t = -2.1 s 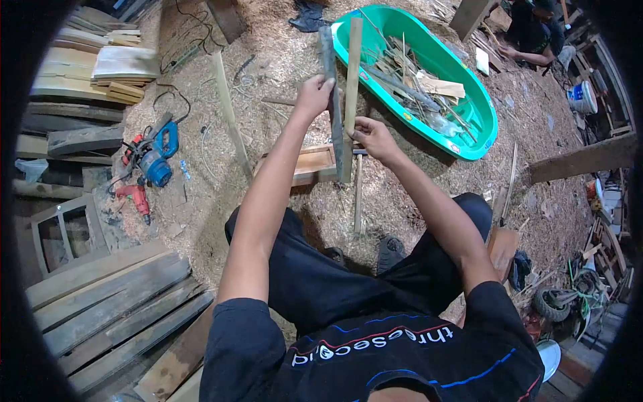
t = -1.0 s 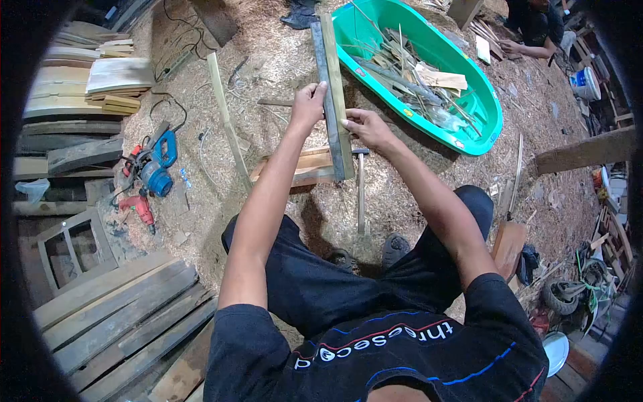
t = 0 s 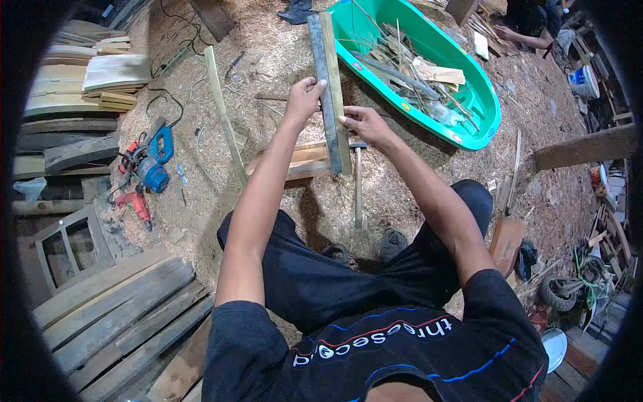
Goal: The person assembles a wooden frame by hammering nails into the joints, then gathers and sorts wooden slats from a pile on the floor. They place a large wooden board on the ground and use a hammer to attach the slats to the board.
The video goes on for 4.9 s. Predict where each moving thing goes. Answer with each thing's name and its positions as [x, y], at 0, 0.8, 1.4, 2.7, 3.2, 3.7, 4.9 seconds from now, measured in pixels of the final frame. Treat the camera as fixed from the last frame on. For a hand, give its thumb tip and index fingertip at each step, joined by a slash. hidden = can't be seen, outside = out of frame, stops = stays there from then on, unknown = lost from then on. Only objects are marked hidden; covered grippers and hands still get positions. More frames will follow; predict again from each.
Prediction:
wooden frame with legs: [306, 156] [308, 156] [307, 156] [284, 108] [289, 125] [345, 204] [469, 224]
pale wooden slat: [336, 92] [335, 90] [335, 90] [348, 79] [338, 104] [444, 176] [519, 331]
left hand: [324, 78]/[326, 85] [325, 81]/[327, 87] [326, 81]/[327, 87] [264, 108]/[267, 115] [274, 142]/[282, 148] [337, 206]/[342, 211] [469, 243]/[448, 239]
right hand: [339, 119]/[335, 114] [338, 116]/[333, 109] [340, 115]/[336, 111] [348, 94]/[341, 96] [334, 122]/[334, 127] [429, 214]/[426, 221] [514, 335]/[508, 337]

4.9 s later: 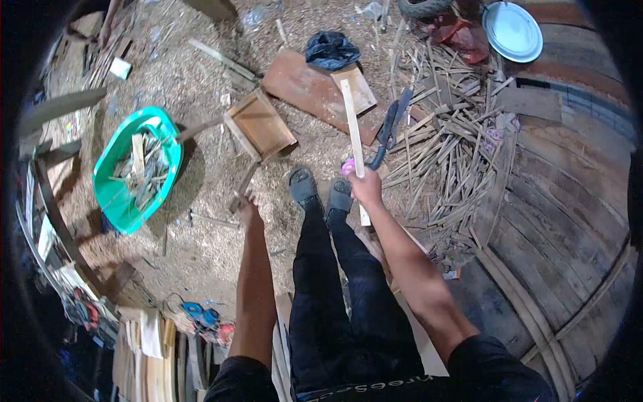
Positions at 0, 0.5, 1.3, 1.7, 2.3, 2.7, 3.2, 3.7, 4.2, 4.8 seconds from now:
pale wooden slat: [357, 151] [378, 110] [380, 90] [371, 98] [417, 139] [431, 169] [324, 228] [213, 281] [183, 279] [235, 277]
large reddish-brown board: [316, 95] [316, 95] [317, 99] [318, 90] [330, 109] [304, 89] [197, 224] [231, 278] [199, 257] [199, 257]
left hand: [237, 191]/[240, 191] [317, 140]/[317, 144] [313, 105]/[321, 104] [327, 95]/[326, 97] [348, 112]/[340, 112] [353, 156]/[325, 142] [209, 333]/[196, 315] [223, 344]/[219, 336] [220, 313]/[223, 309] [241, 307]/[243, 302]
right hand: [348, 169]/[351, 171] [372, 120]/[378, 119] [374, 85]/[374, 88] [370, 110]/[372, 107] [410, 146]/[411, 145] [422, 170]/[416, 164] [314, 248]/[313, 233] [227, 297]/[230, 285] [191, 286]/[189, 278] [252, 294]/[258, 288]

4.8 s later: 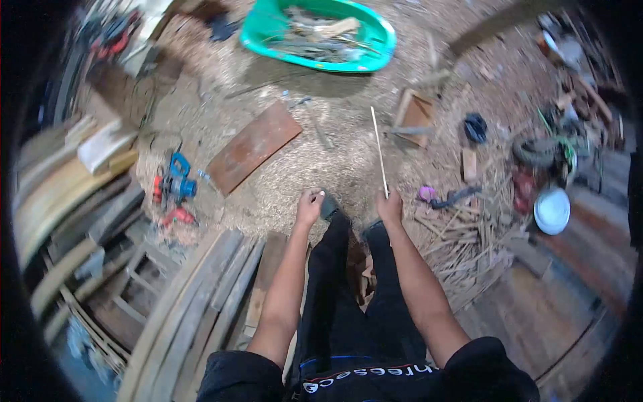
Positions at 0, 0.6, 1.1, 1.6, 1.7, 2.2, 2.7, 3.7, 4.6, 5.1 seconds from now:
pale wooden slat: [382, 164] [464, 229] [479, 246] [467, 223] [464, 214] [458, 200] [465, 199] [466, 208] [447, 205] [400, 175]
black plastic bag: [475, 128] [475, 128] [475, 128] [475, 128] [475, 128] [475, 128] [475, 128] [468, 161] [403, 173] [349, 161]
hand saw and machete bunch: [455, 197] [455, 197] [455, 197] [455, 197] [455, 197] [455, 197] [459, 194] [455, 198] [429, 201] [389, 177]
left hand: [321, 194]/[321, 192] [432, 208]/[425, 205] [467, 218]/[460, 216] [454, 199]/[448, 193] [449, 192]/[445, 185] [444, 185]/[441, 178] [471, 145]/[478, 130] [466, 163]/[470, 158] [399, 192]/[402, 183] [347, 183]/[348, 171]
right hand: [380, 187]/[383, 189] [456, 235]/[449, 240] [476, 246]/[470, 248] [464, 219]/[461, 224] [459, 211]/[459, 218] [451, 198]/[454, 206] [459, 195]/[457, 197] [460, 203]/[458, 207] [435, 227]/[439, 220] [397, 208]/[406, 200]

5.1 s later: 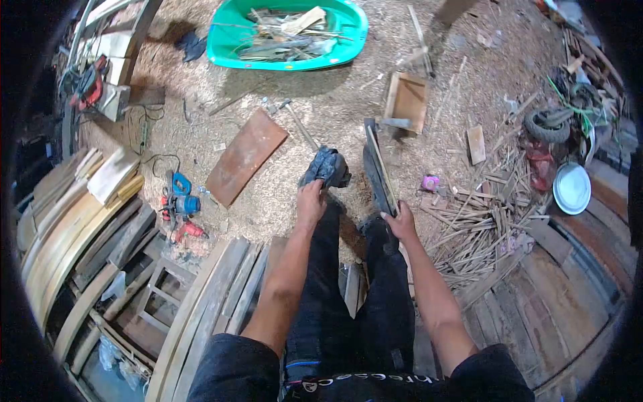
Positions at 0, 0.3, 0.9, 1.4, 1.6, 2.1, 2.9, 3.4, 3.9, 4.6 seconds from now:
pale wooden slat: [386, 176] [345, 139] [331, 103] [268, 142] [261, 126] [245, 131] [252, 150] [267, 157] [274, 156] [268, 151]
large reddish-brown board: [246, 157] [246, 157] [246, 157] [246, 157] [246, 157] [242, 160] [263, 172] stops
black plastic bag: [325, 169] [297, 140] [303, 114] [305, 113] [305, 113] [305, 113] [305, 113] [305, 113] [305, 113] [306, 107]
hand saw and machete bunch: [378, 176] [342, 142] [341, 114] [344, 110] stops
left hand: [323, 195]/[322, 183] [298, 157]/[296, 149] [301, 148]/[293, 137] [267, 179]/[261, 178] [252, 174]/[255, 177] [250, 162]/[254, 170] [279, 176]/[283, 178] [264, 158]/[255, 158] [271, 151]/[258, 150] [269, 152]/[260, 148]
right hand: [385, 213]/[395, 202] [350, 166]/[357, 153] [342, 114]/[338, 107] [290, 148]/[287, 143] [276, 139]/[272, 132] [260, 135]/[260, 132] [263, 154]/[261, 148] [279, 152]/[279, 146] [294, 144]/[296, 142] [310, 136]/[313, 127]

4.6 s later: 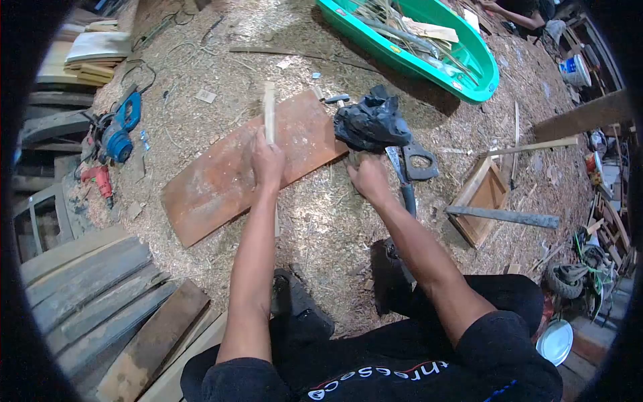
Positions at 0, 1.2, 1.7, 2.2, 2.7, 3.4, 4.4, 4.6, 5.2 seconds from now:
pale wooden slat: [270, 141] [242, 169] [203, 175] [204, 181] [200, 182] [220, 162] [219, 158] [219, 159] [229, 167]
hammer: [339, 102] [308, 100] [283, 132] [292, 142] [290, 141] [288, 116] [284, 109] [286, 112] [295, 128]
left hand: [271, 143]/[263, 127] [271, 141]/[263, 132] [241, 145]/[243, 143] [239, 153]/[242, 152] [240, 154]/[239, 154] [251, 130]/[242, 120] [253, 127]/[246, 119] [252, 127]/[243, 120] [254, 132]/[247, 126]
right hand: [349, 167]/[361, 156] [312, 129]/[315, 120] [287, 150]/[288, 139] [297, 170]/[294, 149] [298, 169]/[295, 149] [284, 138]/[288, 130] [281, 122]/[285, 119] [283, 126]/[287, 122] [292, 147]/[294, 136]

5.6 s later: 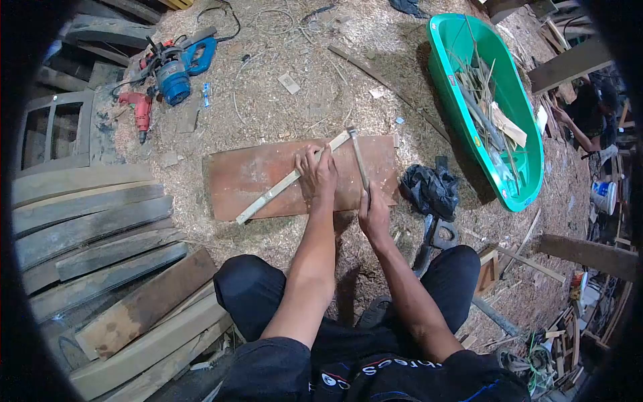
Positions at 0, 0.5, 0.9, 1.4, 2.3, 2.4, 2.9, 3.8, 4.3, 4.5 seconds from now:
hammer: [360, 163] [362, 154] [358, 157] [360, 155] [364, 153] [355, 155] [357, 155] [369, 154] [379, 177] [379, 177]
right hand: [364, 193]/[369, 180] [369, 183]/[372, 171] [365, 187]/[370, 176] [368, 185]/[371, 173] [368, 183]/[373, 171] [366, 186]/[370, 173] [365, 185]/[370, 173] [370, 182]/[372, 174] [376, 208]/[383, 197] [375, 208]/[382, 197]

